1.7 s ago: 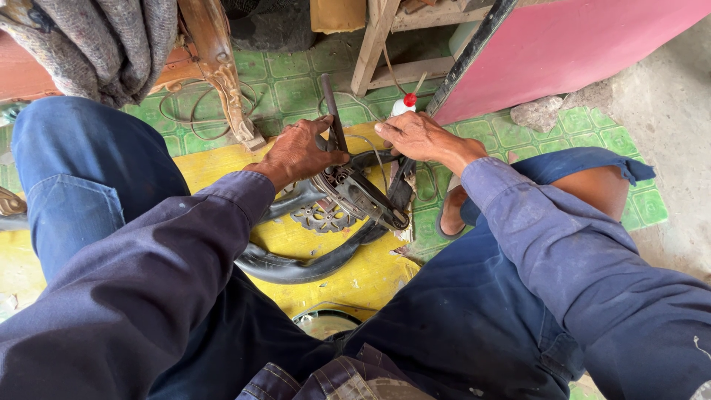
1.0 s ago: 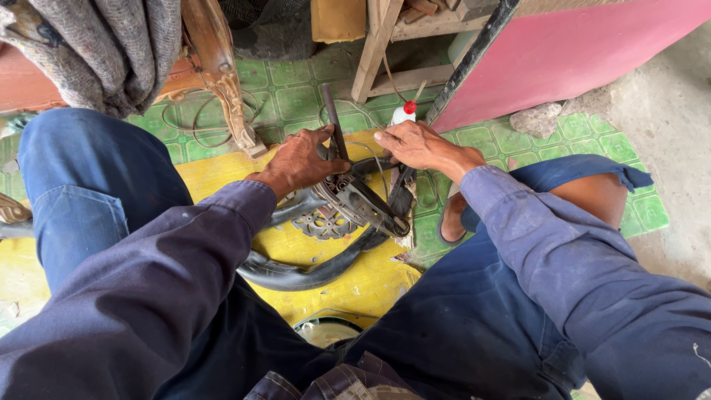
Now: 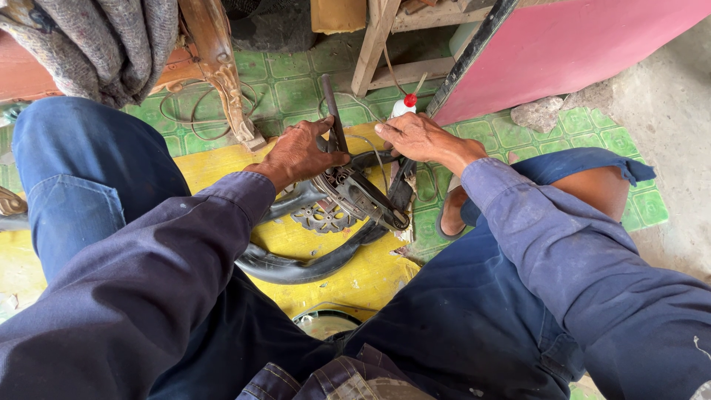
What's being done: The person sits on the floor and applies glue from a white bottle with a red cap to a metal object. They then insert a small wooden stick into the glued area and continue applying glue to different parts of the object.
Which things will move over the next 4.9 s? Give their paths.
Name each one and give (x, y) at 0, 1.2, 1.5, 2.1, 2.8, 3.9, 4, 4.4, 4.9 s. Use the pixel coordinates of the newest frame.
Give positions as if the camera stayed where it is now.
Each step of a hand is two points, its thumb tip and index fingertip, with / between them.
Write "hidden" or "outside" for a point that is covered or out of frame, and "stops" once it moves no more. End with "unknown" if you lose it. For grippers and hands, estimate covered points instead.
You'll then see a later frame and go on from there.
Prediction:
white bottle with red cap and long nozzle: (403, 108) (403, 108) (403, 108) (403, 108) (403, 108) (408, 105) (408, 100) (411, 77) (391, 201)
left hand: (346, 164)/(331, 123) (347, 164)/(332, 124) (347, 164)/(332, 123) (347, 165)/(331, 121) (349, 166)/(332, 121) (351, 162)/(333, 113) (350, 164)/(332, 116) (360, 154)/(339, 100) (403, 227)/(386, 182)
right hand: (377, 127)/(388, 141) (378, 127)/(386, 139) (378, 128)/(386, 140) (379, 130)/(390, 144) (414, 112)/(424, 105) (427, 83)/(432, 84) (427, 76)/(431, 76) (437, 35)/(439, 33) (399, 136)/(395, 128)

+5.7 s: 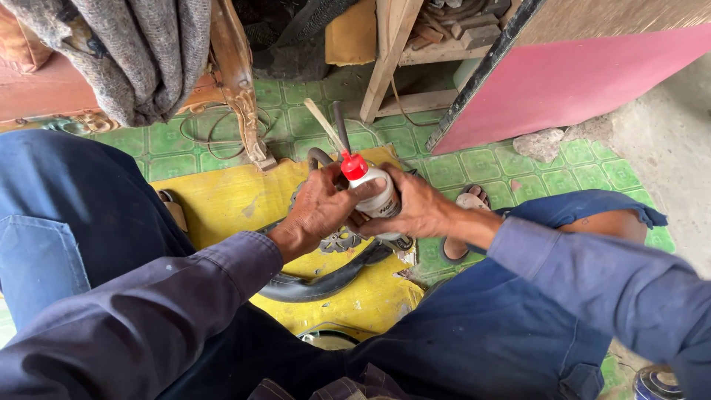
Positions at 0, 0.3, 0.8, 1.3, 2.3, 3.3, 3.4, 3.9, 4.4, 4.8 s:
white bottle with red cap and long nozzle: (374, 194) (393, 168) (427, 164) (430, 192) (429, 192) (428, 121) (428, 122) (413, 125) (414, 128) (414, 131)
left hand: (377, 186)/(367, 177) (364, 184)/(357, 176) (332, 167)/(329, 148) (327, 163)/(323, 145) (324, 169)/(316, 147) (327, 170)/(345, 150) (329, 170)/(343, 150) (328, 170)/(344, 154) (322, 170)/(345, 152) (322, 174)/(348, 150)
right hand: (363, 235)/(367, 178) (394, 209)/(386, 153) (433, 192)/(432, 154) (447, 215)/(438, 188) (443, 217)/(435, 184) (408, 142)/(417, 115) (407, 143)/(416, 114) (397, 145)/(409, 113) (398, 149)/(410, 117) (399, 152)/(413, 121)

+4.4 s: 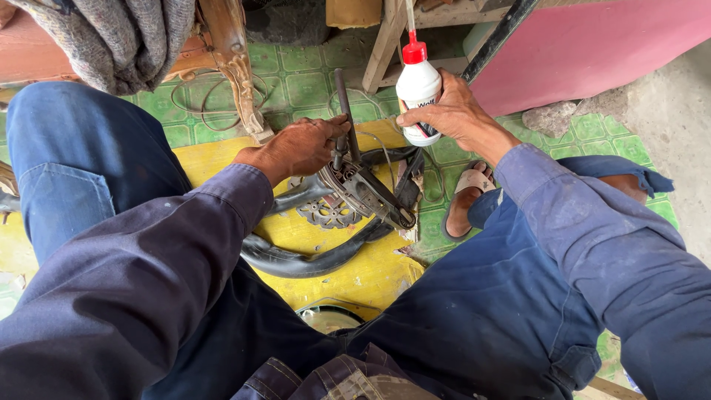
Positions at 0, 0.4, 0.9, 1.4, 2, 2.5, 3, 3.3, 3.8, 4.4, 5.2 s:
white bottle with red cap and long nozzle: (419, 97) (419, 100) (421, 102) (420, 103) (421, 104) (421, 104) (420, 107) (419, 108) (416, 110) (414, 111) (412, 116)
right hand: (402, 123)/(416, 88) (403, 126)/(418, 93) (405, 128)/(420, 93) (405, 131)/(419, 94) (406, 131)/(420, 93) (407, 133)/(420, 93) (407, 137)/(419, 94) (406, 137)/(419, 96) (405, 140)/(417, 98) (405, 143)/(417, 102) (406, 149)/(414, 102)

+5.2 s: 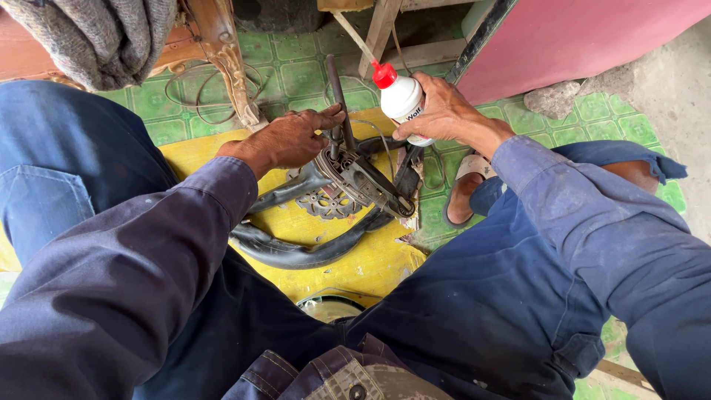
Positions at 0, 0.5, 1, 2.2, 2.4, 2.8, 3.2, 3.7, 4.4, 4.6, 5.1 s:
left hand: (324, 141)/(345, 117) (325, 141)/(345, 118) (327, 139)/(340, 115) (329, 136)/(339, 115) (333, 144)/(343, 118) (332, 151)/(342, 121) (330, 153)/(342, 125) (328, 156)/(342, 125) (329, 162)/(343, 126) stops

